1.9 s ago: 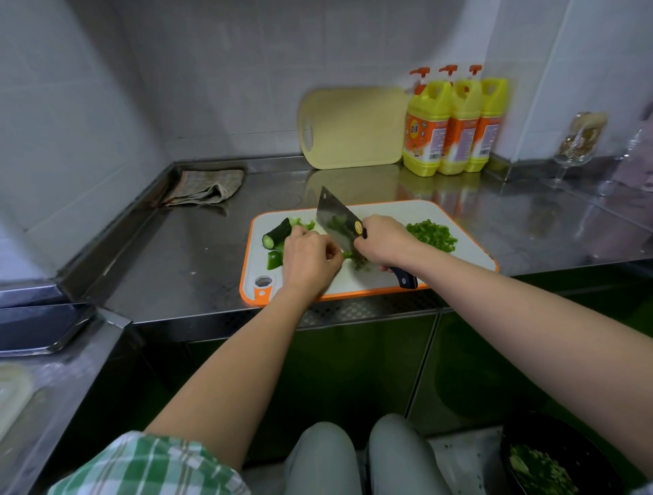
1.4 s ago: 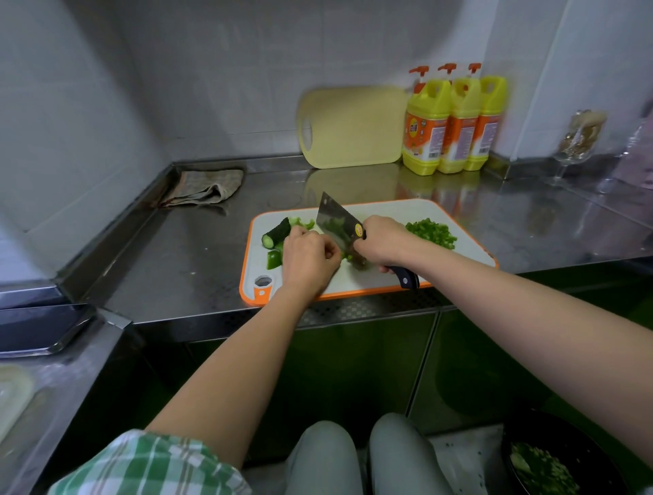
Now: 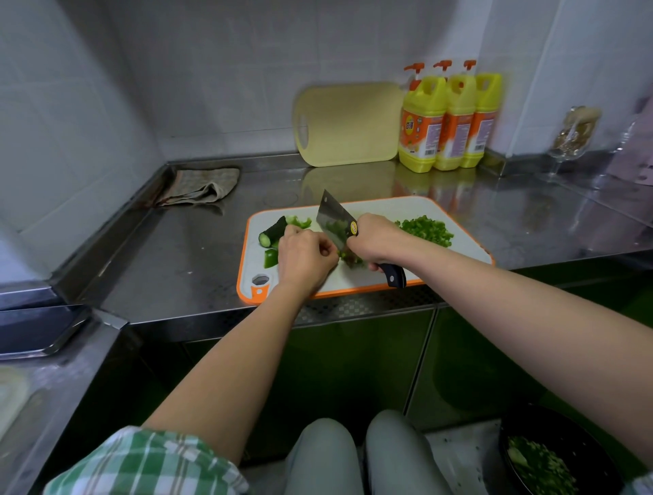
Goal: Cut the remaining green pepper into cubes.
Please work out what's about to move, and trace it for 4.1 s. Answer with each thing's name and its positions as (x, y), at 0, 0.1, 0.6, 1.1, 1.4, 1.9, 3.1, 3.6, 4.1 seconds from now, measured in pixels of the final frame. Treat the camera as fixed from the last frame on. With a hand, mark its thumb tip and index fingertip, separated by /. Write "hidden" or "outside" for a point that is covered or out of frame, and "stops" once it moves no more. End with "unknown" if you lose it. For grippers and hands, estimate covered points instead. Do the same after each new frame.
cleaver with black handle: (342, 225) (342, 223) (342, 236) (391, 216) (365, 222) (365, 229) (408, 217) (435, 207) (419, 204)
small batch of diced green pepper: (348, 257) (348, 258) (364, 252) (381, 245) (379, 253) (380, 259) (421, 249) stops
left hand: (332, 248)/(331, 252) (333, 248)/(332, 252) (319, 251)/(320, 242) (365, 235)/(356, 235) (323, 234)/(327, 231) (312, 246)/(317, 237) (340, 238)/(348, 232) (404, 229)/(398, 216) (396, 205)/(397, 226)
right hand: (360, 238)/(362, 248) (360, 237)/(361, 247) (358, 243)/(360, 251) (406, 229)/(409, 232) (382, 236)/(383, 242) (382, 239)/(384, 245) (417, 227)/(420, 234) (439, 213)/(437, 217) (431, 201)/(426, 221)

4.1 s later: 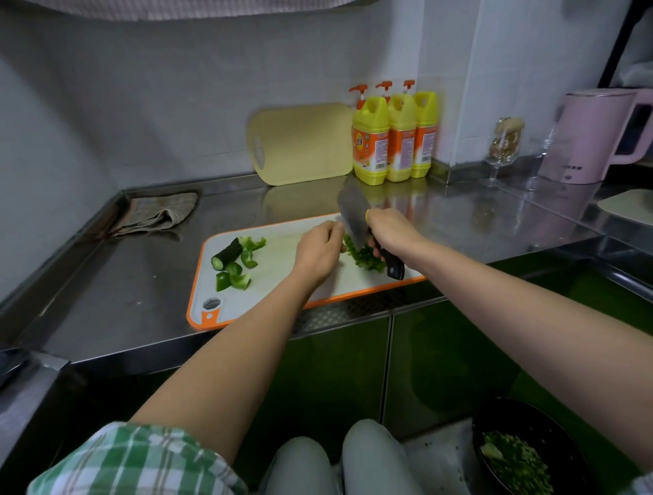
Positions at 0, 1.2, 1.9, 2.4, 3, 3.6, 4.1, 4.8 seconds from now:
cleaver with black handle: (359, 217) (310, 244) (300, 248) (295, 248) (281, 240) (300, 212) (317, 212) (310, 221)
left hand: (339, 220)/(344, 239) (299, 238)/(311, 252) (293, 238)/(298, 259) (284, 246)/(282, 266) (273, 238)/(280, 254) (284, 225)/(290, 234) (297, 226)/(300, 236) (298, 226)/(306, 237)
right hand: (370, 214)/(367, 233) (323, 246)/(312, 235) (316, 236)/(314, 228) (310, 233)/(310, 223) (307, 232)/(294, 224) (345, 251)/(340, 265) (341, 248)/(340, 265) (339, 233)/(333, 223)

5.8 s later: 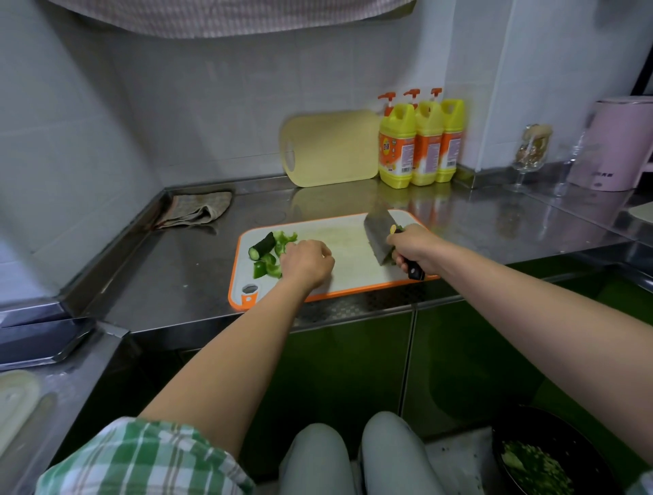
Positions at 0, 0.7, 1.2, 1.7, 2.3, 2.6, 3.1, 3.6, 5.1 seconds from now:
cleaver with black handle: (385, 236) (372, 236) (358, 233) (361, 235) (360, 233) (347, 237) (342, 237) (348, 239) (341, 228)
bunch of green pepper pieces: (262, 267) hidden hidden (321, 246) (335, 258) (330, 259) (327, 258) (340, 265) (326, 257)
left hand: (326, 254)/(328, 253) (272, 259)/(261, 244) (268, 272)/(268, 259) (318, 254)/(319, 240) (334, 257)/(327, 244) (333, 257)/(324, 250) (335, 258)/(329, 254) (342, 263)/(341, 257) (328, 256)/(322, 252)
right hand: (394, 242)/(391, 250) (382, 243)/(379, 248) (368, 241)/(366, 246) (371, 240)/(370, 252) (373, 238)/(375, 247) (366, 241)/(368, 251) (359, 248)/(360, 252) (365, 250)/(369, 259) (351, 233)/(356, 238)

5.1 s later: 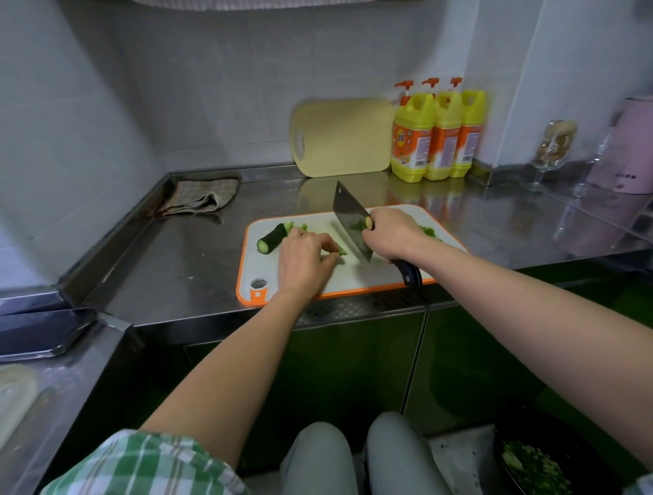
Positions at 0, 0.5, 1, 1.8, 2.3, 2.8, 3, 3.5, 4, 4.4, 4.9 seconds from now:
cleaver with black handle: (357, 223) (366, 230) (371, 238) (365, 230) (367, 237) (366, 227) (363, 231) (357, 236) (362, 233) (364, 240) (361, 227)
bunch of green pepper pieces: (340, 253) (360, 260) stops
left hand: (341, 252)/(336, 248) (357, 255)/(354, 250) (354, 255)/(353, 253) stops
right hand: (367, 229)/(372, 234) (383, 235)/(386, 240) (385, 240)/(391, 247) (379, 240)/(384, 247) (385, 244)/(387, 250) (380, 236)/(383, 243) (381, 236)/(384, 243) (370, 252)/(374, 251) (380, 238)/(382, 245) (384, 245)/(385, 251) (378, 235)/(382, 241)

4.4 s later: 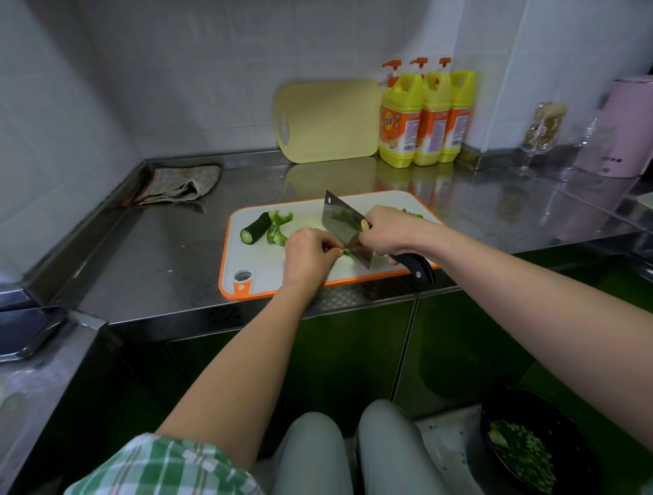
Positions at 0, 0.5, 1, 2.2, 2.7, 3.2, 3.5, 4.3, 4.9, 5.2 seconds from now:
cleaver with black handle: (352, 229) (349, 215) (348, 224) (372, 208) (365, 213) (362, 222) (353, 218) (356, 215) (352, 222) (355, 214)
left hand: (341, 248)/(340, 247) (340, 248)/(340, 247) (340, 248)/(339, 247) (345, 248)/(347, 224) (348, 245)/(337, 230) (348, 242)/(344, 239) stops
right hand: (373, 233)/(373, 239) (366, 223)/(370, 229) (367, 232)/(370, 237) (387, 220)/(389, 226) (384, 221)/(389, 226) (381, 227)/(385, 234) (369, 226)/(375, 231) (371, 224)/(377, 231) (368, 233)/(373, 239) (372, 220)/(376, 228)

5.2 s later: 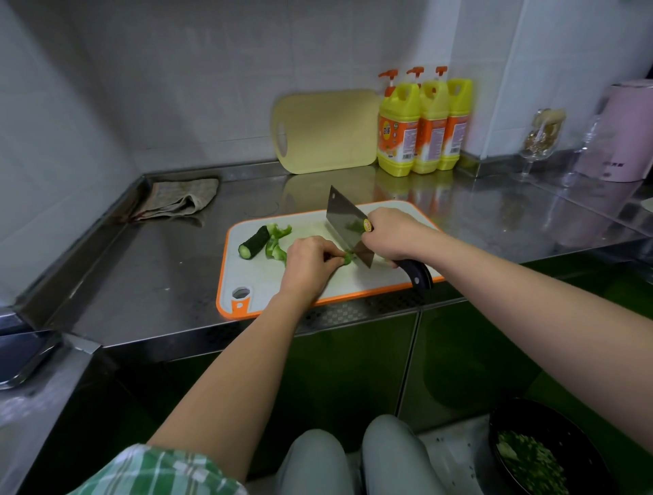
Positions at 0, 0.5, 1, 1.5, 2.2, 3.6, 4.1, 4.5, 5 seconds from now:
cleaver with black handle: (354, 228) (346, 232) (351, 233) (345, 235) (344, 235) (346, 233) (343, 228) (342, 238) (345, 229)
left hand: (344, 259)/(343, 255) (343, 259)/(342, 253) (343, 258)/(340, 256) (343, 258)/(340, 256) (338, 255)/(337, 254) (335, 258)/(337, 258) (337, 258)/(332, 256) (328, 257)/(329, 259) (335, 257)/(337, 250)
right hand: (372, 233)/(376, 241) (363, 243)/(366, 251) (371, 240)/(376, 247) (363, 251)/(366, 254) (364, 251)/(367, 257) (365, 242)/(370, 249) (358, 240)/(364, 246) (359, 245)/(364, 253) (359, 241)/(362, 247)

